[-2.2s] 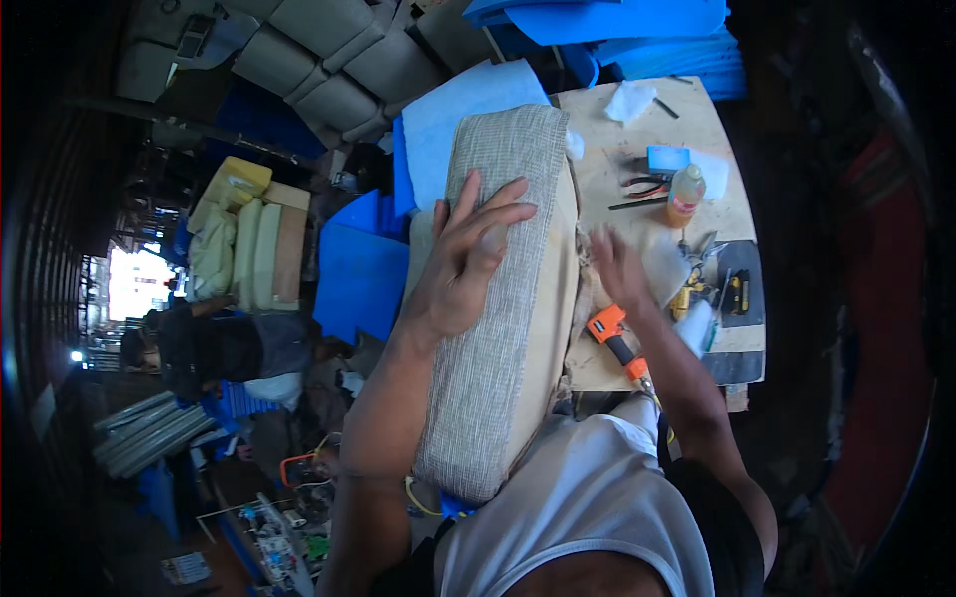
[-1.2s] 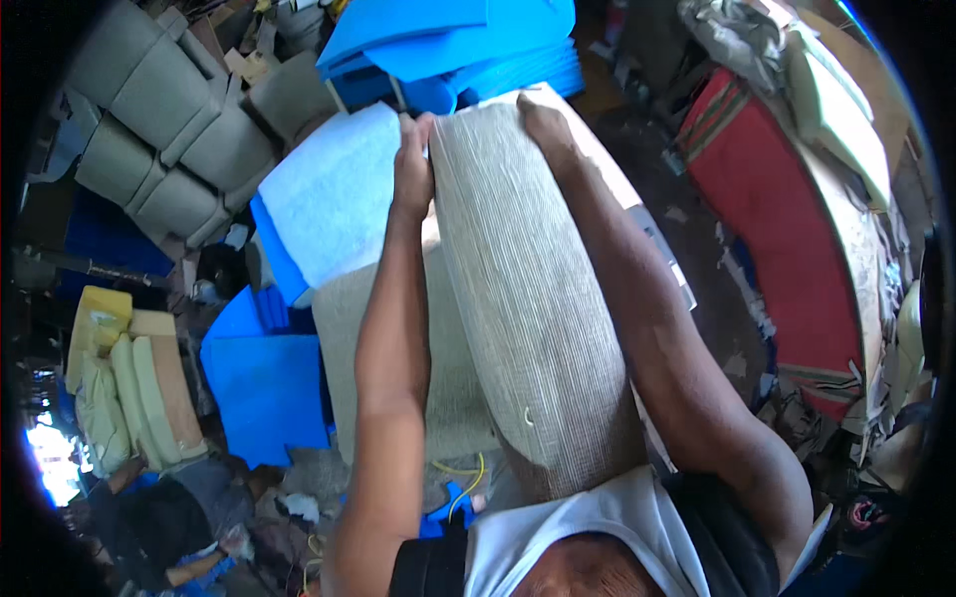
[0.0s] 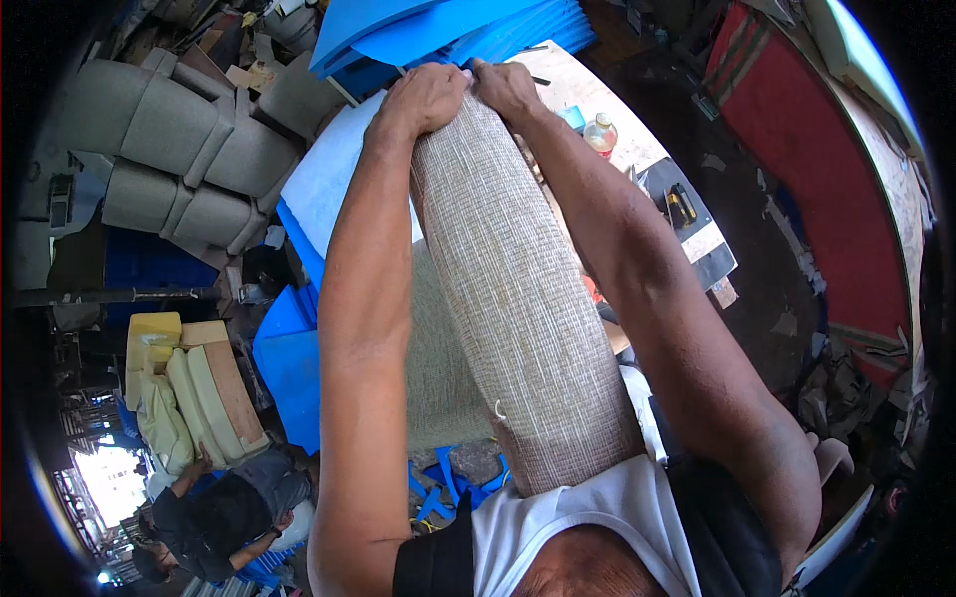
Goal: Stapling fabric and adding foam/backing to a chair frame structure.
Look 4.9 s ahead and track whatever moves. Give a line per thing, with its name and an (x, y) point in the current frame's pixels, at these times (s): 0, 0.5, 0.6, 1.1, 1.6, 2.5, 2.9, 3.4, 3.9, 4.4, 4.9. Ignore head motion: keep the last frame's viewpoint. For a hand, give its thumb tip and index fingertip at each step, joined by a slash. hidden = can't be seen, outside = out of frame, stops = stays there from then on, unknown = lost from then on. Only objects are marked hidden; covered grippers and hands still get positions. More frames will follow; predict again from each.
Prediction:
fabric-covered wooden chair frame: (515, 284) (515, 287) (512, 291) (485, 318) (494, 285) (515, 263) (512, 270) (526, 254) (509, 264) (540, 236) (540, 248)
left hand: (462, 71)/(456, 82) (510, 311)/(479, 223) (478, 216)/(446, 160) (380, 166)/(364, 156) (358, 165)/(361, 170) (461, 153)/(432, 120) (477, 165)/(432, 125) (468, 131)/(447, 102) (433, 129)/(405, 108) (481, 116)/(474, 91) (493, 135)/(486, 106)
right hand: (467, 65)/(475, 76) (473, 62)/(475, 78) (476, 64)/(477, 80) (453, 78)/(447, 109) (458, 93)/(481, 112) (473, 97)/(471, 129) (472, 96)/(466, 126) (471, 95)/(466, 129) (463, 99)/(456, 131) (521, 161)/(517, 177) (601, 329)/(601, 315)

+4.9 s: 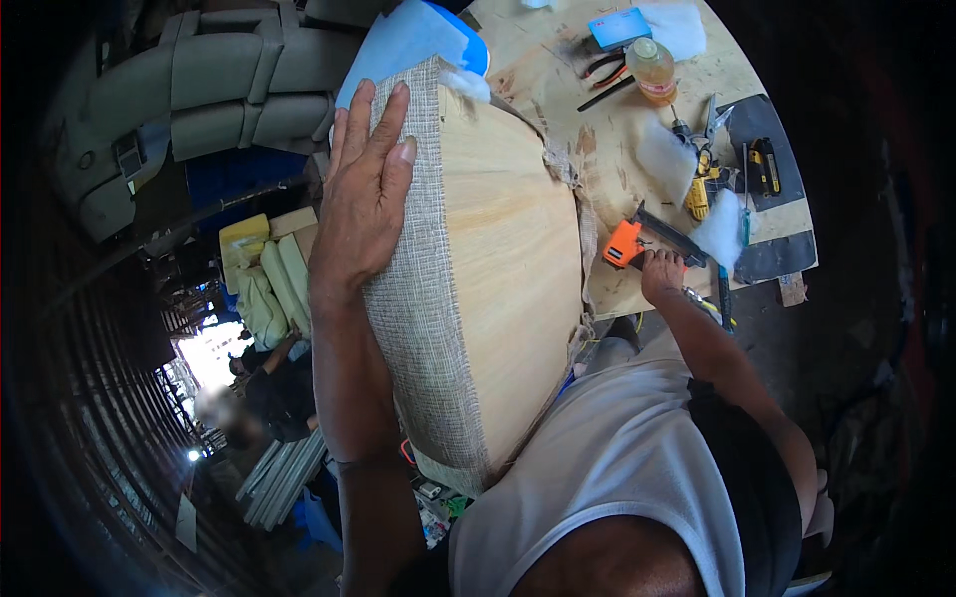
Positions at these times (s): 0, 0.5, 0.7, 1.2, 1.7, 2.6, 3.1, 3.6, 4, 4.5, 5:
fabric-covered wooden chair frame: (456, 276) (462, 290) (469, 292) (466, 290) (465, 293) (458, 310) (467, 316) (467, 327) (465, 317) (458, 310) (409, 431)
orange pneumatic staple gun: (639, 246) (600, 170) (590, 128) (546, 100) (532, 133) (550, 224) (557, 208) (523, 220) (572, 223) (658, 212) (660, 228)
left hand: (403, 146)/(406, 96) (408, 147)/(388, 93) (417, 148)/(400, 91) (422, 153)/(399, 86) (432, 168)/(392, 89) (356, 187)/(322, 170) (423, 223)/(351, 176) (448, 246)/(351, 176) (372, 234)/(320, 198) (431, 282)/(351, 269) (424, 495)/(404, 465)
right hand: (645, 271)/(651, 255) (601, 212)/(606, 195) (593, 172)/(590, 155) (548, 136)/(557, 146) (543, 175)/(551, 175) (553, 249)/(564, 244) (566, 240)/(578, 237) (544, 253)/(548, 237) (590, 267)/(597, 238) (664, 245)/(667, 203) (592, 167)/(584, 159)

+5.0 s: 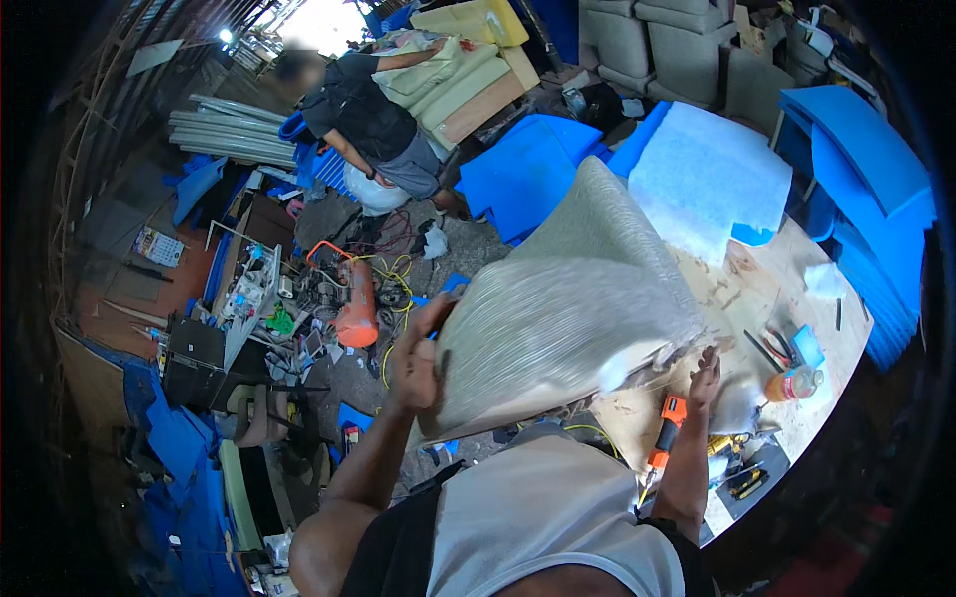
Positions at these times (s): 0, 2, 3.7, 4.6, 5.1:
fabric-covered wooden chair frame: (568, 313) (625, 350) stops
long green-handled screwdriver: (723, 480) (723, 480) (717, 482) (726, 471) (758, 491)
white fiber stuffing wad: hidden hidden (489, 256) (664, 412) (725, 426)
left hand: (441, 343)/(450, 300) (520, 328)/(566, 321) (530, 227)/(528, 212) (670, 427)/(698, 416) (548, 420)/(558, 414)
right hand: (716, 359)/(712, 349) (645, 499)/(641, 500) (704, 484)/(704, 495) (692, 466)/(701, 430) (732, 469)/(731, 464)

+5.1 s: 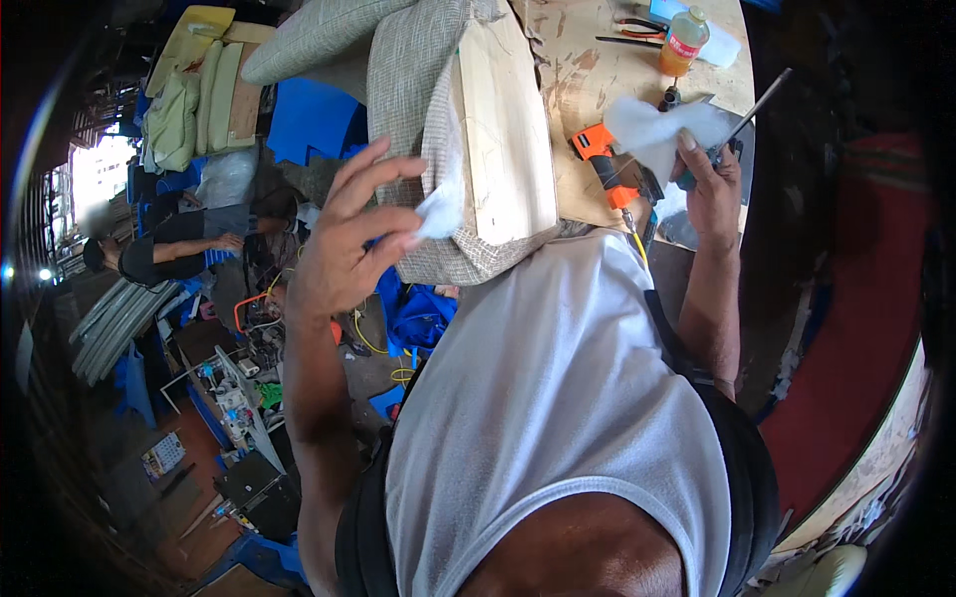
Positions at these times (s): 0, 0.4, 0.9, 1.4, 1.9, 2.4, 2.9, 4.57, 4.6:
fabric-covered wooden chair frame: (448, 127) (448, 127) (408, 97) (404, 124) (425, 97) (372, 104) (311, 148) (345, 140) (344, 138)
long green-handled screwdriver: (732, 134) (651, 83) (486, 109) (655, 26) outside outside outside (364, 270) (366, 270)
white fiber stuffing wad: (657, 131) (633, 197) (533, 202) (635, 151) outside outside (435, 51) (361, 233) (362, 232)
left hand: (418, 240)/(420, 225) (413, 205)/(421, 163) (426, 194)/(443, 176) (378, 197)/(356, 174) (430, 265)/(416, 226) (349, 234)/(344, 214) (282, 245)/(278, 237) (346, 238)/(335, 240) (346, 238)/(335, 240)
right hand: (684, 139)/(679, 136) (627, 160)/(613, 127) (525, 172)/(508, 155) (625, 110)/(604, 85) outside outside (416, 14)/outside (476, 243)/(442, 223) (477, 244)/(442, 225)

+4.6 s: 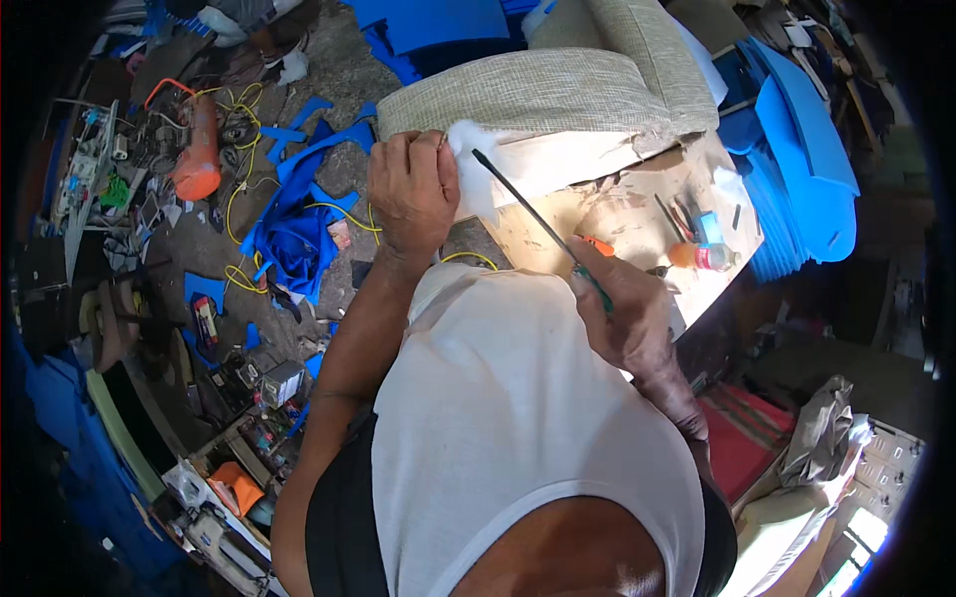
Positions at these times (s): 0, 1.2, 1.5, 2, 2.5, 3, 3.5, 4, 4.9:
fabric-covered wooden chair frame: (568, 99) (525, 93) (509, 91) (535, 95) (530, 97) (525, 100) (519, 100) (516, 105) (527, 103)
long green-handled screwdriver: (556, 236) (478, 167) (475, 172) (491, 173) (524, 175) (512, 162) (518, 175) (548, 178) (531, 164)
left hand: (449, 147)/(440, 137) (471, 180)/(474, 164) (454, 183)/(446, 160) (381, 134)/(409, 107) (377, 136)/(409, 107) (375, 146)/(410, 104) (368, 148)/(409, 104) (368, 150)/(406, 105) (363, 152)/(414, 107)
right hand: (581, 285)/(577, 248) (524, 204)/(507, 179) (511, 194)/(501, 173) (543, 225)/(516, 183) (571, 209)/(552, 179) (568, 189)/(533, 159) (576, 217)/(542, 179) (593, 209)/(571, 183) (588, 199)/(544, 164)

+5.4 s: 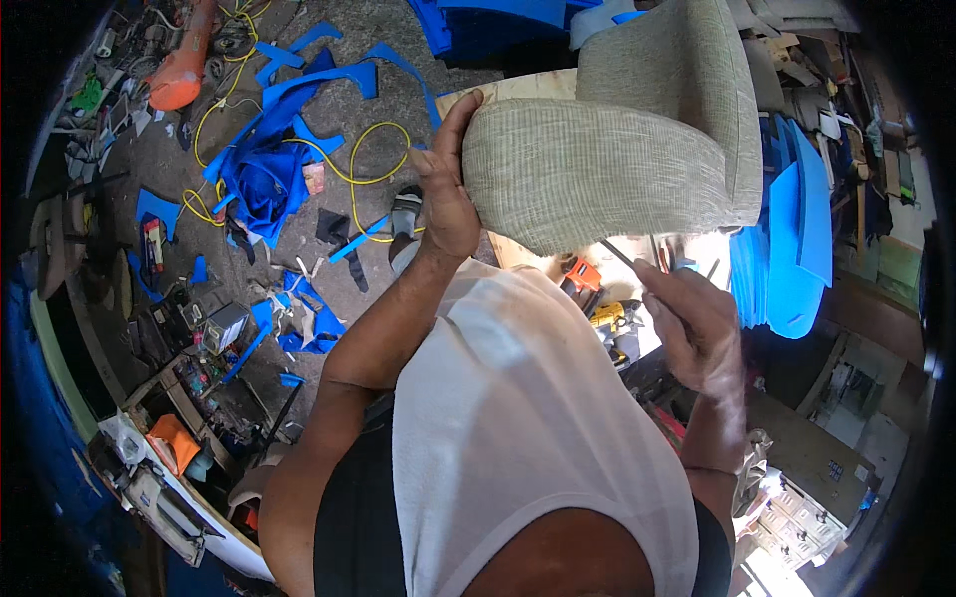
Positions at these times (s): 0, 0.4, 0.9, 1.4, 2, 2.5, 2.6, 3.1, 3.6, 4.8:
fabric-covered wooden chair frame: (615, 157) (634, 167) (633, 181) (605, 157) (661, 208) (657, 212) (656, 213) (648, 227) (651, 222) (652, 215)
long green-handled screwdriver: (624, 258) (603, 293) (605, 331) (678, 297) (678, 297) hidden hidden hidden hidden hidden
left hand: (413, 159)/(473, 93) (466, 134)/(467, 77) (484, 95)/(491, 51) (565, 20)/(574, 64) (632, 204)/(664, 174) (715, 190)/(718, 169) (714, 207)/(719, 178) (693, 244)/(723, 210) (705, 279)/(740, 252) (717, 190)/(734, 188)
right hand: (645, 300)/(631, 260) (621, 324)/(616, 289) (584, 327)/(591, 322) (613, 257)/(623, 240) (687, 307)/(663, 257) (717, 232)/(684, 246) (716, 232)/(692, 248) (733, 262)/(711, 260) (732, 266)/(721, 254) (734, 262)/(720, 260)

